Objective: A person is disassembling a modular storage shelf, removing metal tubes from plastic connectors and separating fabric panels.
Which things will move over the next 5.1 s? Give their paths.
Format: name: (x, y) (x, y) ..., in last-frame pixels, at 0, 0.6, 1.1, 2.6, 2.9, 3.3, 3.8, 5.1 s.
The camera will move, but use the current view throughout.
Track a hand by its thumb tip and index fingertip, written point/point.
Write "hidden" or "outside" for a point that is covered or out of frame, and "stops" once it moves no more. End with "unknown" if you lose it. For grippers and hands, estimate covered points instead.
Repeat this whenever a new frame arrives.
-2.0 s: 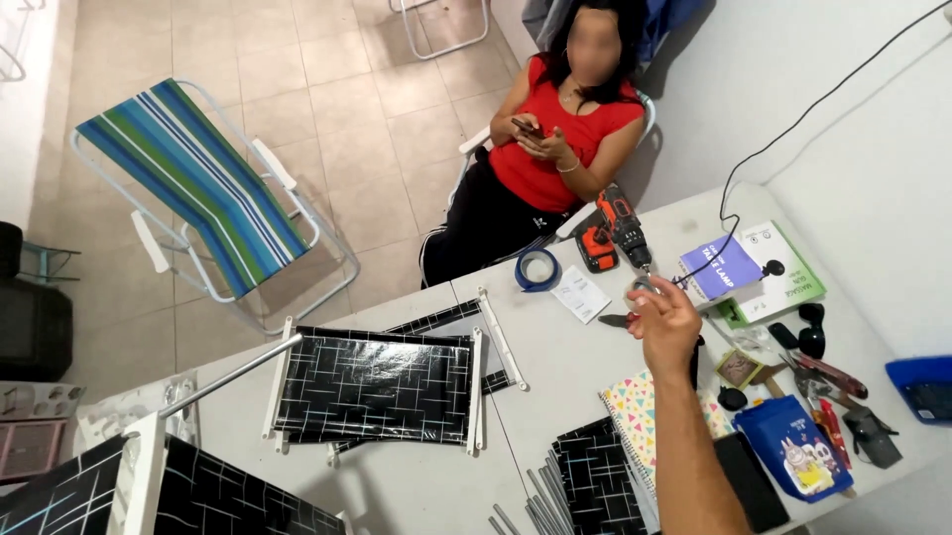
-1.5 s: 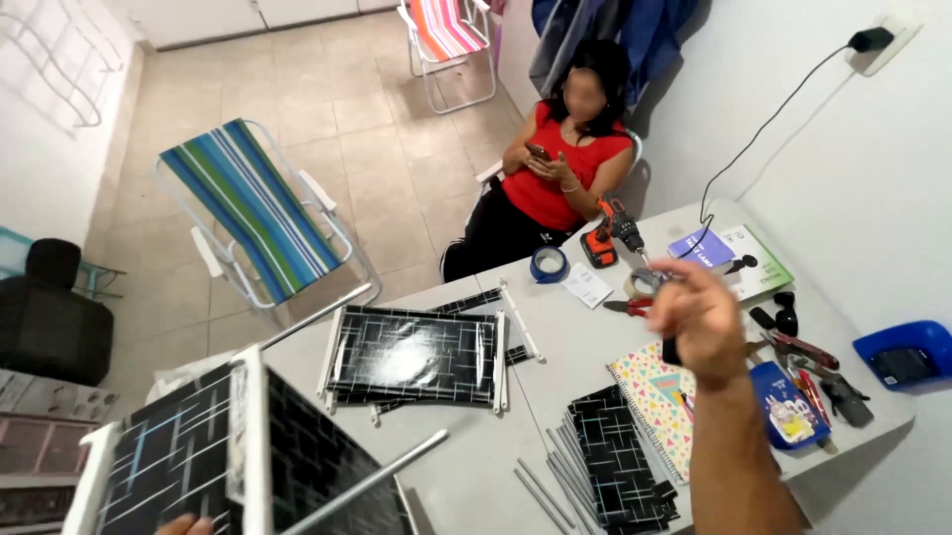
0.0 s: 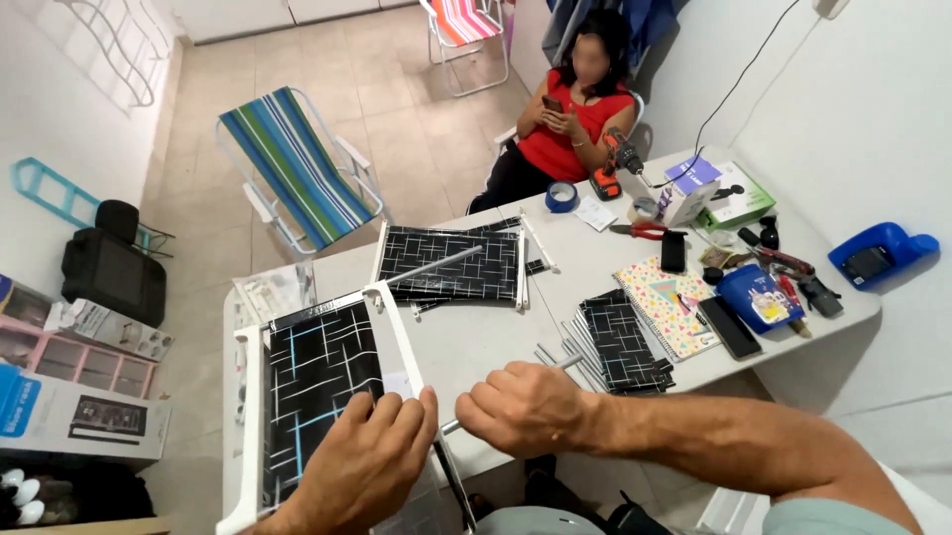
black fabric shelf frame with white connectors: (350, 401) (360, 449) (386, 468) (367, 320) (382, 299) (374, 316) (308, 337) (278, 423)
black shelf tier with white end bars: hidden hidden hidden (435, 300) (444, 289) (429, 302) hidden (332, 382)
black patterned fabric panel: (320, 386) (347, 433) (386, 501) hidden hidden hidden hidden hidden
black patterned fabric panel: hidden hidden hidden (360, 240) (373, 234) (369, 260) (303, 315) (260, 348)
short metal tube: (498, 401) (465, 377) (442, 377) (550, 371) (556, 356) (539, 376) (546, 368) (536, 381)
short metal tube: (434, 266) (482, 292) (437, 295) (545, 366) (549, 353) (538, 374) (551, 364) (539, 377)
left hand: (412, 426)/(418, 387) (477, 522)/(480, 510) (394, 371)/(374, 347) (497, 390)/(463, 396) (505, 373)/(471, 380) (479, 370)/(452, 384) (403, 374)/(378, 389) (329, 415)/(286, 438)
right hand: (471, 400)/(487, 404) (422, 360)/(435, 362) (407, 417)/(411, 388) (503, 360)/(510, 354) (522, 328)/(525, 338) (512, 344)/(530, 364) (560, 364)/(551, 355) unknown

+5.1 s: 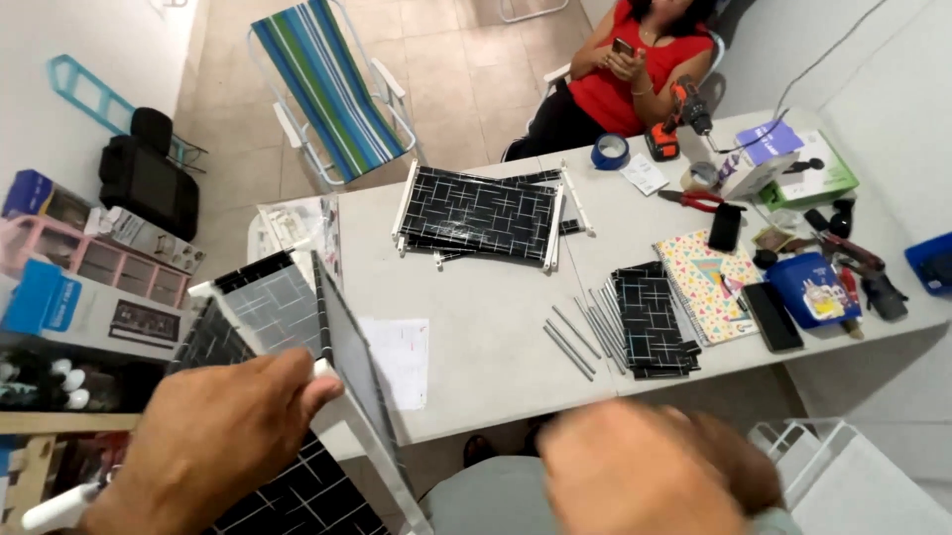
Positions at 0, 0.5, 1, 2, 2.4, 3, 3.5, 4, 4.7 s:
black fabric shelf frame with white connectors: (290, 386) (386, 333) (392, 318) (391, 314) (376, 318) (361, 356) (370, 368) (416, 400) (403, 305)
black shelf tier with white end bars: (350, 349) (490, 302) (503, 295) (482, 309) (453, 244) (451, 308) (476, 371) (489, 365) (498, 285)
black patterned fabric panel: hidden hidden hidden (429, 508) (438, 425) hidden hidden hidden (433, 201)
black patterned fabric panel: (275, 305) (430, 225) (433, 209) (358, 187) (306, 130) (358, 339) (368, 346) (412, 415) hidden
left hand: (343, 385)/(298, 402) (427, 467)/(397, 484) (450, 480)/(417, 486) (450, 475)/(428, 433) (299, 141)/(271, 139) (432, 455)/(413, 482) (445, 475)/(421, 500) (423, 352)/(396, 305) (455, 468)/(429, 457)

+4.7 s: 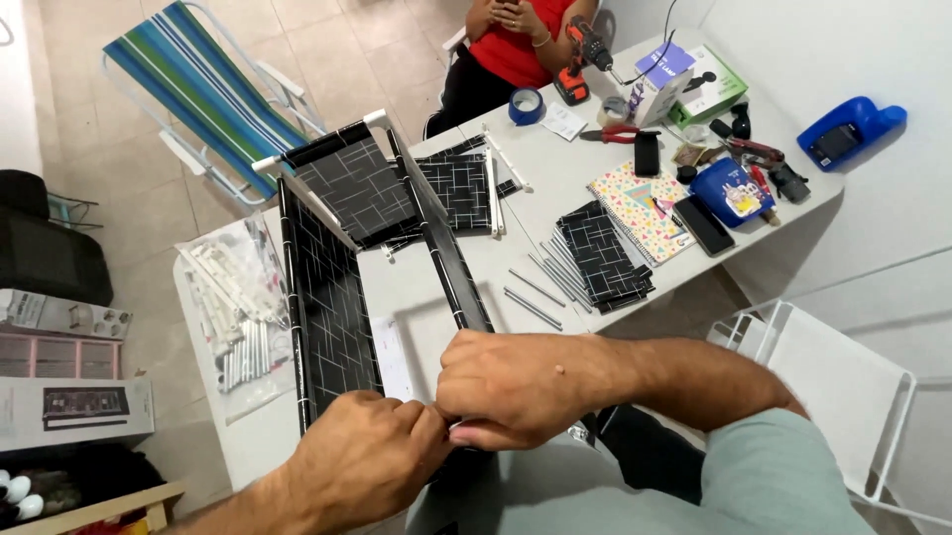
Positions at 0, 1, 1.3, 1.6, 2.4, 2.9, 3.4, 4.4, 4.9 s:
black fabric shelf frame with white connectors: (357, 297) (339, 315) (341, 320) (347, 311) (334, 324) (353, 386) (315, 365) (322, 338) (323, 359)
black shelf tier with white end bars: (446, 253) (434, 258) (436, 262) (445, 253) (431, 243) (433, 253) (411, 268) (475, 275) (590, 288)
black patterned fabric panel: (357, 186) (322, 189) (320, 184) (330, 177) (310, 173) (227, 162) (265, 140) (316, 313) (293, 322)
black patterned fabric panel: hidden hidden hidden hidden hidden (470, 480) (406, 411) (416, 402) (423, 402)
left hand: (453, 436)/(425, 434) (451, 467)/(428, 477) (465, 474)/(435, 482) (469, 479)/(427, 488) (489, 498)/(441, 501) (374, 304)/(331, 257) (281, 165)/(264, 168) (381, 413)/(361, 442) (338, 380)/(347, 379)
right hand: (454, 439)/(469, 415) (462, 473)/(485, 445) (469, 483)/(489, 453) (463, 506)/(484, 458) (495, 461)/(451, 396) (422, 291)/(454, 285) (407, 274)/(419, 190) (466, 414)/(439, 400) (672, 162)/(707, 164)

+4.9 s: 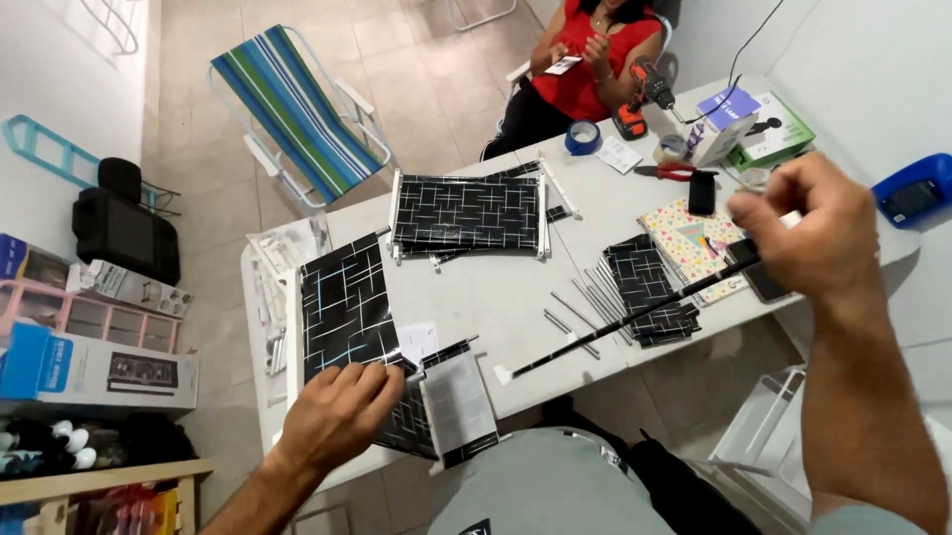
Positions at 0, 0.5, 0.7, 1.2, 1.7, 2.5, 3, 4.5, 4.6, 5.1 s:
black fabric shelf frame with white connectors: (372, 349) (369, 342) (370, 322) (427, 308) (447, 349) (442, 323) (500, 290) (387, 328) (387, 314) (427, 263)
black shelf tier with white end bars: (632, 317) (563, 204) (512, 219) (484, 215) (475, 220) stops
black patterned fabric panel: (350, 312) (349, 310) (356, 303) (415, 305) (470, 342) (667, 262) (645, 279) (641, 288) stops
black patterned fabric panel: (458, 404) (458, 377) (470, 347) (495, 291) (494, 289) (492, 286) (548, 258) (471, 298) (520, 273) (640, 268)
short metal tube: hidden hidden hidden hidden hidden (529, 399) (593, 372) (464, 411) (471, 398) (506, 354)
left hand: (382, 371)/(391, 372) (384, 364)/(401, 369) (406, 352)/(412, 363) (495, 337)/(494, 334) (421, 358)/(411, 359) (430, 328)/(418, 318) (470, 307)/(457, 301) (406, 348)/(392, 336) (398, 344)/(382, 331) (409, 290)/(394, 287)
right hand: (728, 199)/(764, 203) (654, 173)/(685, 150) (584, 169)/(607, 165) (533, 154)/(540, 157) (478, 315)/(499, 314) (691, 274)/(689, 283) (650, 272)/(668, 265) (510, 280)/(521, 300) (552, 263)/(562, 286) (656, 271)/(677, 277)

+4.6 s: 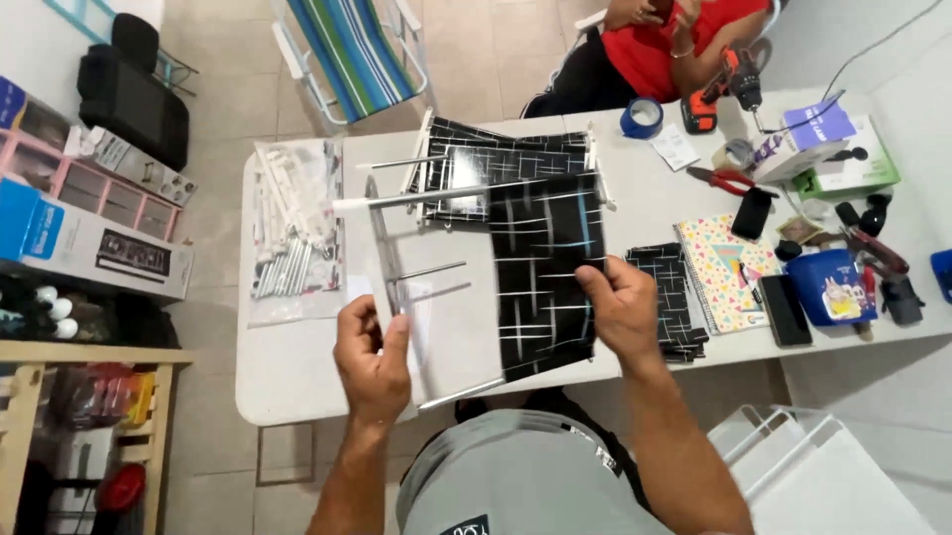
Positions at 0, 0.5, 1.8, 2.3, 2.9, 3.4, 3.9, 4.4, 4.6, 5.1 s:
black fabric shelf frame with white connectors: (390, 282) (445, 235) (331, 365) (312, 402) (196, 265) (231, 268) (275, 284) (306, 300) (316, 298) (274, 292)
black patterned fabric panel: (547, 275) (663, 285) (656, 308) stops
short metal tube: (461, 394) (510, 358) (532, 427) (509, 411) (468, 373) (489, 339) (507, 368) (513, 393) (498, 417) (502, 373)
short metal tube: hidden hidden hidden hidden hidden (449, 323) (483, 397) (490, 400) (492, 441) (494, 369)
short metal tube: hidden hidden hidden hidden hidden (326, 255) (425, 339) (415, 496) (403, 498) (374, 503)
left hand: (395, 319)/(381, 300) (420, 265)/(403, 255) (495, 456)/(480, 417) (476, 424)/(449, 407) (379, 429)/(338, 415) (6, 184)/(56, 160) outside/(33, 72) (425, 470)/(441, 400) (460, 472)/(416, 439) (440, 399)/(407, 384)
right hand: (582, 265)/(587, 292) (683, 283)/(704, 297) (502, 430)/(522, 439) (474, 406)/(490, 417) (434, 387)/(444, 373) (473, 354)/(469, 350) (478, 402)/(492, 398) (482, 407)/(491, 405) (478, 437)/(500, 434) (465, 378)/(478, 376)

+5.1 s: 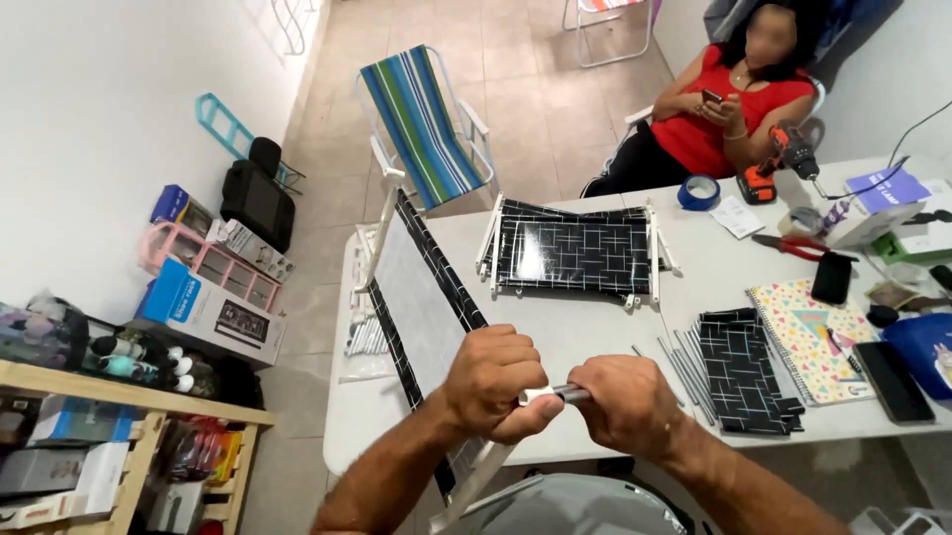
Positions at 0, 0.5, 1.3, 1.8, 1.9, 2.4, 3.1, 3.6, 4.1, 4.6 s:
black fabric shelf frame with white connectors: (424, 312) (427, 316) (438, 358) (425, 367) (428, 361) (427, 351) (421, 340) (427, 316) (434, 291) (444, 279)
short metal tube: (602, 395) (604, 404) (598, 345) (570, 441) (566, 447) (615, 395) (598, 403) (588, 385) (601, 408) (596, 399)
short metal tube: (595, 392) (593, 400) (587, 334) (550, 443) (548, 448) (593, 393) (580, 398) (572, 376) (579, 408) (584, 402)
short metal tube: (498, 496) (484, 505) (522, 527) (521, 448) (518, 445) (578, 403) (575, 374) (572, 358) (590, 409) (590, 401)
left hand: (556, 403)/(520, 398) (565, 408)/(528, 404) (546, 323)/(516, 351) (413, 243)/(430, 282) (397, 217)/(422, 257) (567, 449)/(550, 401) (547, 390)/(502, 376) (544, 367)/(501, 364) (553, 438)/(508, 409) (561, 447)/(518, 412)
right hand: (570, 397)/(578, 401) (579, 404)/(588, 409) (570, 346)/(587, 345) (562, 441)/(565, 431) (561, 444)/(555, 433) (606, 407)/(613, 416) (581, 377)/(583, 372) (587, 357)/(575, 348) (573, 413)/(589, 416) (579, 412)/(594, 420)

